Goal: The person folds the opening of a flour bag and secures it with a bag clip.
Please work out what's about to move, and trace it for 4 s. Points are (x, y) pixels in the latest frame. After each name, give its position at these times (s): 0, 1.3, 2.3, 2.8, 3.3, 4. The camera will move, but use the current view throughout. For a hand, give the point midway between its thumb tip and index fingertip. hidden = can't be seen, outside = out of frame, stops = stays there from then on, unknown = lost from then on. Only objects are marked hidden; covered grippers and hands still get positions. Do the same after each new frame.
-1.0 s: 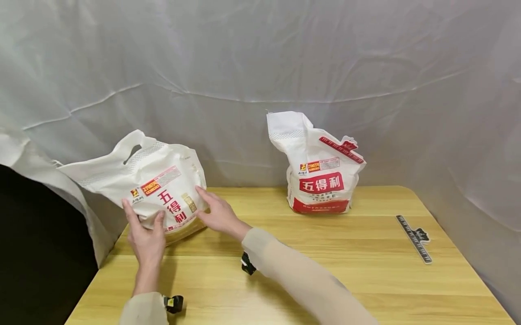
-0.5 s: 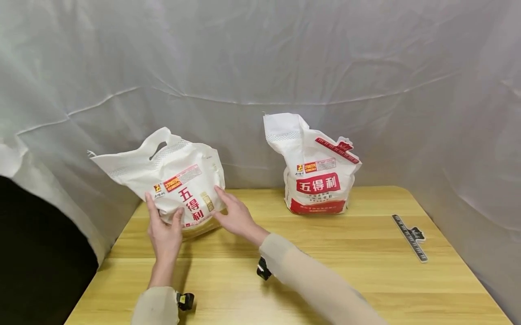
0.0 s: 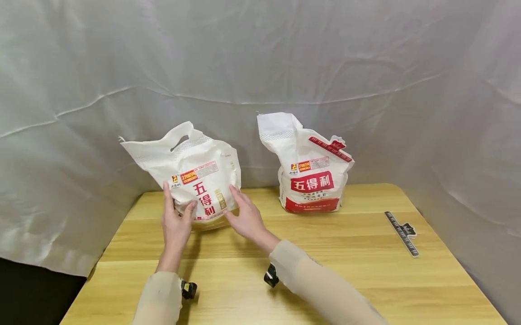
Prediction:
white and gold flour bag: (198, 181) (219, 175) stops
left hand: (182, 192) (200, 184) (196, 155) (214, 132) (225, 126) (225, 133)
right hand: (229, 197) (252, 195) (259, 171) (256, 153) (250, 146) (247, 145)

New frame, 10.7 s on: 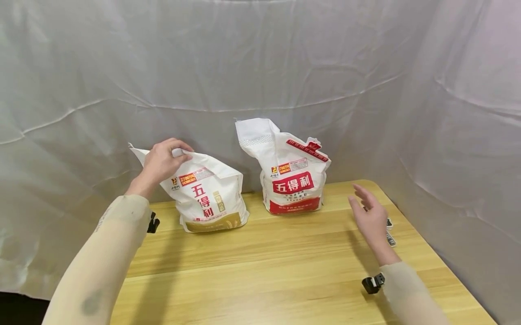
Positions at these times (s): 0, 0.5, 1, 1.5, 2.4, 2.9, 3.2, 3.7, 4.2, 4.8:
black bag clip: (390, 232) (390, 232) (390, 232) (378, 225) (374, 226) (370, 229) (363, 222) (335, 204) (307, 191) (282, 178)
right hand: (354, 190) (373, 198) (382, 209) (386, 217) (385, 217) (384, 220) (379, 212) (364, 195) (335, 184) (297, 173)

